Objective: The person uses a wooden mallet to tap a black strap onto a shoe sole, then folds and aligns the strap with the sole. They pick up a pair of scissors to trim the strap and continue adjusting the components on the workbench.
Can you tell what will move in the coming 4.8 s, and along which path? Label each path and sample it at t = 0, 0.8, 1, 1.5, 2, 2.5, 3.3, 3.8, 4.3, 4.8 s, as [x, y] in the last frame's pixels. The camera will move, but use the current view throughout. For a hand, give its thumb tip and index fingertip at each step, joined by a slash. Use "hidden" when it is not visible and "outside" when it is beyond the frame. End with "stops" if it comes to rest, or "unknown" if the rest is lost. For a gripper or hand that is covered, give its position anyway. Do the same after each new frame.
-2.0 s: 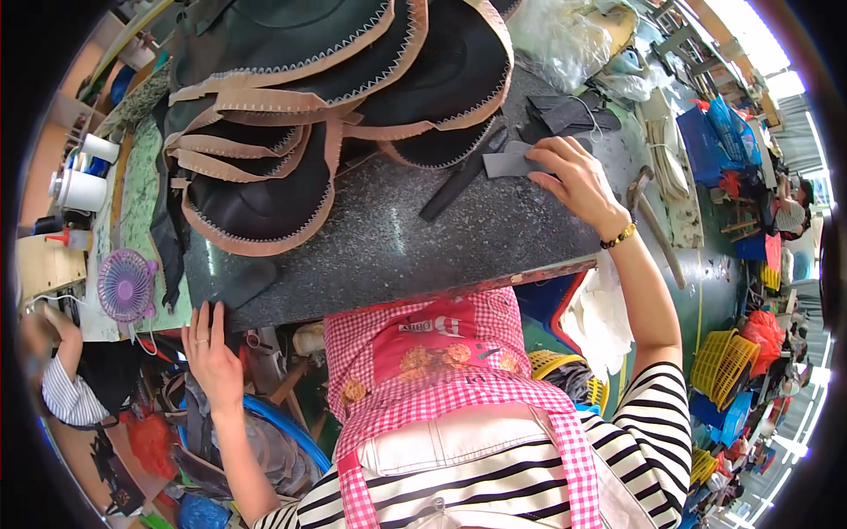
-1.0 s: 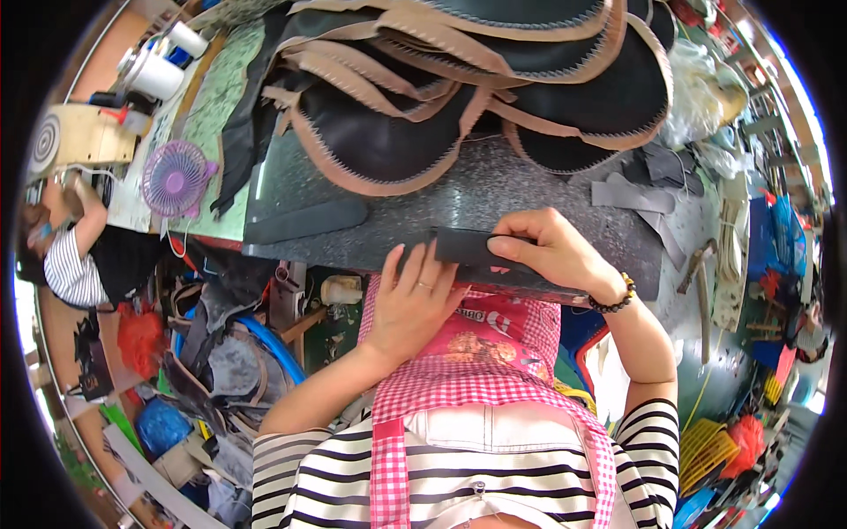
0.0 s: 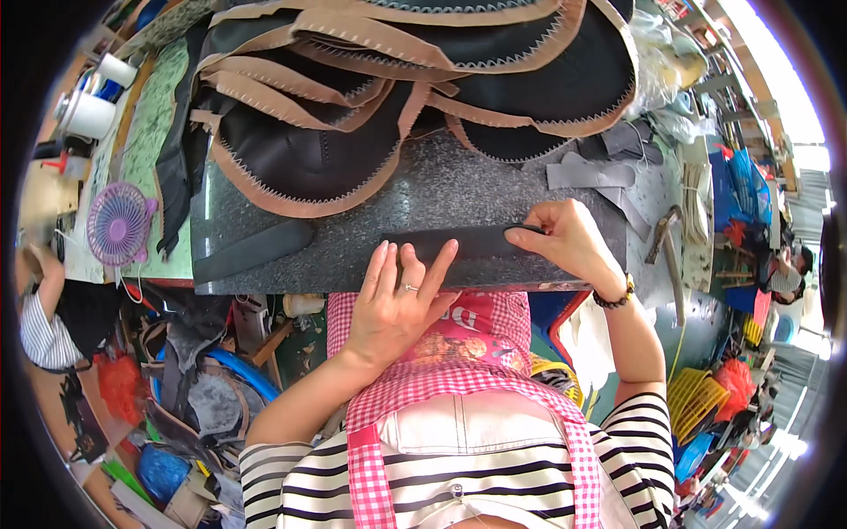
black rounded strap with grey backing: [457, 242] [379, 249] [253, 249] [253, 249] [253, 249] [253, 249] [253, 249] [253, 249] hidden hidden
black rounded strap with grey backing: [590, 175] [590, 175] [609, 185] [678, 197] [663, 208] [460, 238] [486, 237] [481, 241] [253, 242] [253, 242]
narrow black strip: hidden hidden hidden [533, 119] [513, 203] hidden hidden hidden hidden hidden
pink thread snips: hidden hidden hidden [569, 97] [569, 97] hidden hidden hidden [515, 98] [558, 113]
left hand: [443, 291]/[449, 245] [308, 287]/[325, 268] [218, 302]/[223, 266] [496, 169]/[510, 150] [438, 230]/[463, 204] [442, 291]/[433, 254] [462, 291]/[464, 239] [430, 272]/[460, 240] [250, 286]/[263, 262] [412, 262]/[446, 246]
right hand: [512, 238]/[530, 240] [588, 191]/[593, 166] [607, 170]/[608, 157] [665, 193]/[657, 185] [641, 208]/[633, 200] [468, 236]/[470, 237] [532, 242]/[537, 244] [513, 307]/[535, 282] [511, 86]/[509, 52] [634, 122]/[635, 109]

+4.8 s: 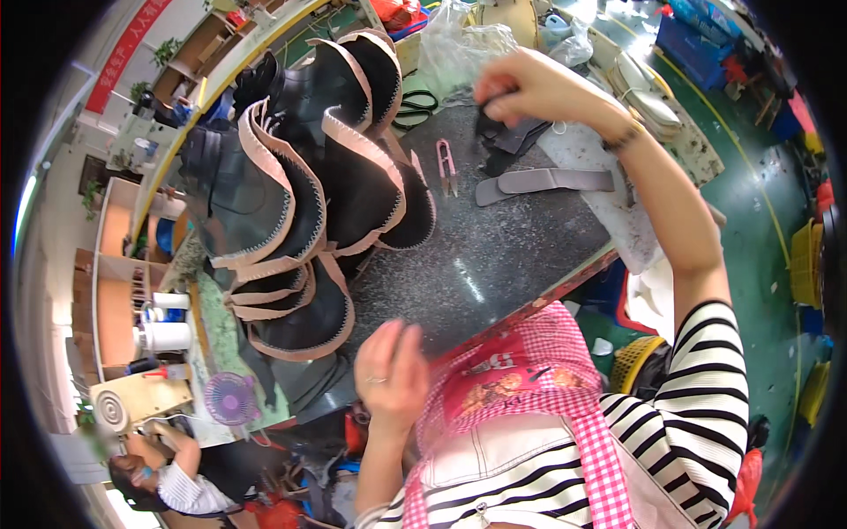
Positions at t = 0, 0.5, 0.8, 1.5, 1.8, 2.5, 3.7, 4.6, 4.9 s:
black rounded strap with grey backing: [556, 180] [546, 180] [603, 175] [579, 246] [501, 318] [422, 327] [435, 302] [296, 372] [296, 372]
black rounded strap with grey backing: [490, 192] [490, 192] [490, 192] [490, 192] [490, 192] [490, 192] [490, 192] [508, 185] [510, 150]
narrow black strip: [492, 116] [498, 246] [514, 235] [471, 271] [459, 300] hidden hidden hidden hidden
narrow black strip: [492, 111] [501, 235] [522, 228] [490, 240] stops
left hand: [404, 347]/[409, 328] [471, 291]/[477, 269] [520, 235]/[503, 200] [479, 291]/[478, 261] [492, 334]/[487, 312] [475, 351]/[450, 329] [486, 340]/[460, 301] [305, 415]/[300, 397] [412, 331]/[411, 301]
right hand: [499, 113]/[491, 101] [555, 186]/[552, 171] [603, 129]/[600, 123] [597, 219]/[595, 192] [537, 299]/[548, 278] [449, 311]/[454, 304] [508, 266]/[525, 254] [529, 188]/[525, 170] [533, 152]/[535, 146]

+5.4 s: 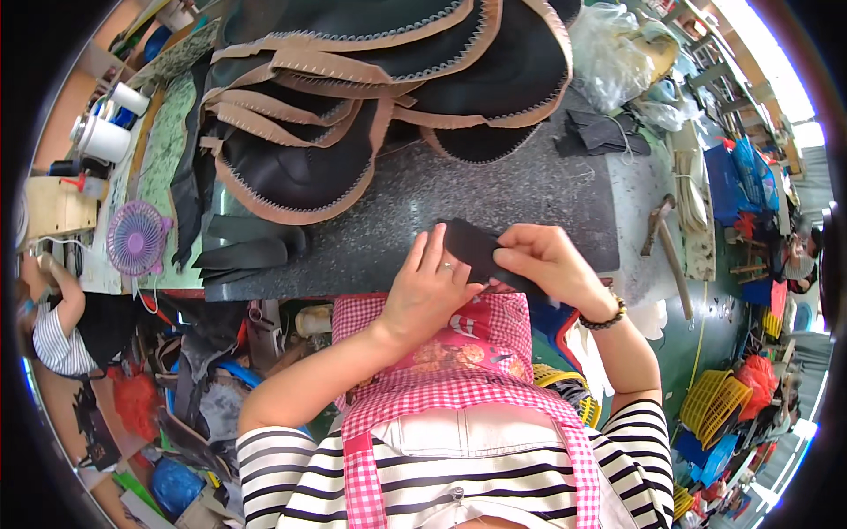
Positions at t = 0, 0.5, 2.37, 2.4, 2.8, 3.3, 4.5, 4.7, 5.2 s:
black rounded strap with grey backing: [487, 255] [517, 235] [668, 207] [668, 206] [688, 218] [662, 243] [665, 280] [638, 304] [510, 258]
narrow black strip: [496, 218] [467, 234] [475, 248] stops
tied bundle of black straps: [606, 134] [606, 134] [626, 178] [626, 177] [616, 170] [615, 155] [585, 155] stops
left hand: [472, 282]/[466, 248] [484, 303]/[476, 248] [601, 207]/[607, 185] [606, 208]/[611, 187] [612, 200]/[616, 183] [611, 199]/[617, 173] [597, 293]/[621, 284] [568, 295]/[587, 288] [473, 294]/[470, 255]
right hand: [504, 253]/[501, 254] [510, 230]/[501, 214] [657, 195]/[652, 182] [656, 195]/[653, 181] [664, 205]/[682, 184] [643, 254]/[671, 249] [685, 273]/[675, 263] [689, 269]/[692, 261] [528, 276]/[530, 280]

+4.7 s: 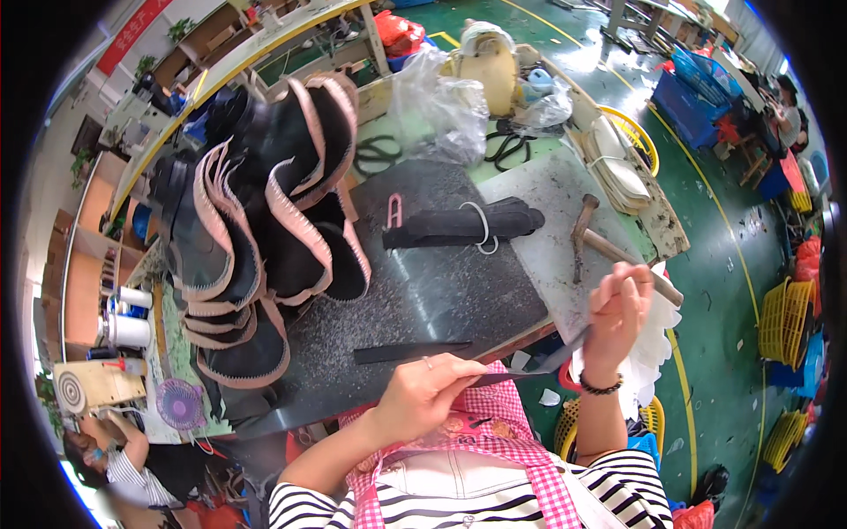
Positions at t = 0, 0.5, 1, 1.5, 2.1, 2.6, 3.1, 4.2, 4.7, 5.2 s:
black rounded strap with grey backing: [549, 361] [419, 360] [399, 351] [421, 351] [419, 349] [419, 348] [421, 347] [412, 336] [406, 321] [416, 343]
narrow black strip: [410, 352] [410, 352] hidden hidden hidden hidden hidden hidden [439, 335] hidden
left hand: [471, 378]/[484, 368] [408, 395]/[389, 368] [413, 395]/[392, 373] [416, 394]/[392, 370] [410, 394]/[388, 358] [447, 388]/[440, 347] [426, 368]/[429, 339] [416, 346]/[413, 337] [405, 338]/[400, 334] [421, 363]/[420, 339]
right hand: [617, 285]/[624, 268] [431, 374]/[442, 373] [393, 351]/[411, 360] [442, 360]/[457, 354] [467, 341]/[483, 342] [521, 312]/[526, 299] [490, 338]/[479, 321] [443, 369]/[427, 340] [447, 375]/[433, 345] [459, 335]/[474, 334]

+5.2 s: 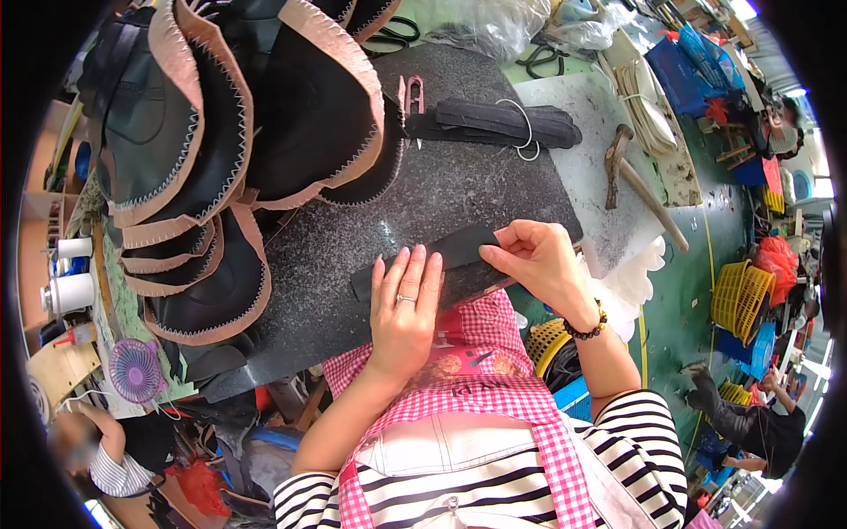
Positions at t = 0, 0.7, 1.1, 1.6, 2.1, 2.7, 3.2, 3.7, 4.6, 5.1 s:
black rounded strap with grey backing: [427, 261] [434, 250] [440, 264] [459, 265] [459, 260] [455, 259] [457, 258] [446, 270] [410, 269] [407, 269]
left hand: [431, 284]/[434, 256] [398, 269]/[388, 235] [446, 286]/[407, 225] [443, 262]/[420, 266] [441, 264]/[414, 270] [438, 258]/[412, 266] [437, 259]/[415, 266] [441, 280]/[415, 278] [383, 282]/[367, 292] [374, 283]/[362, 293]
right hand: [484, 252]/[496, 251] [498, 241]/[519, 239] [502, 246]/[516, 245] [498, 260]/[502, 249] [490, 260]/[501, 263] [484, 257]/[500, 260] [495, 254]/[513, 246] [489, 299]/[472, 254] [471, 290]/[421, 260] [474, 288]/[419, 259]

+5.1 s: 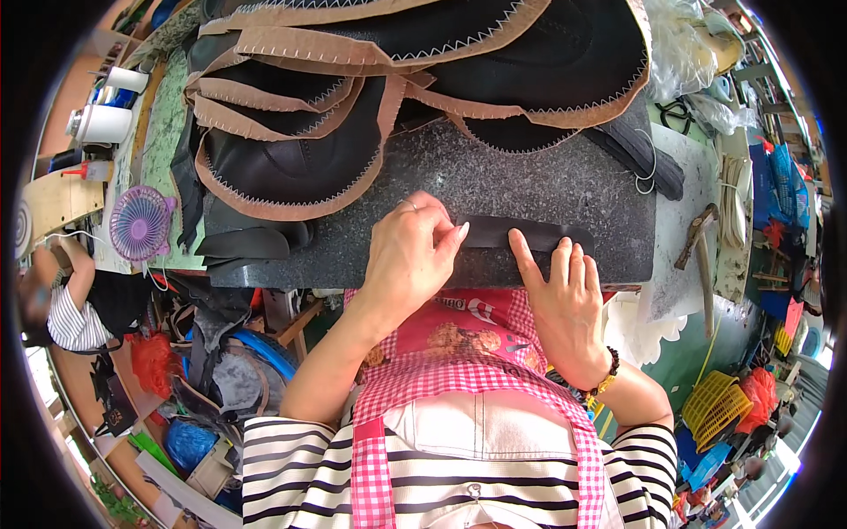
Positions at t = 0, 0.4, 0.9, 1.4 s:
black rounded strap with grey backing: [500, 233] [499, 231] [473, 222] [446, 261]
left hand: [463, 230]/[445, 236] [448, 221]/[436, 214] [429, 255]/[439, 226] [422, 253]/[400, 211]
right hand: [546, 279]/[517, 228] [547, 269]/[488, 226] [525, 257]/[458, 205] [445, 273]/[463, 256]

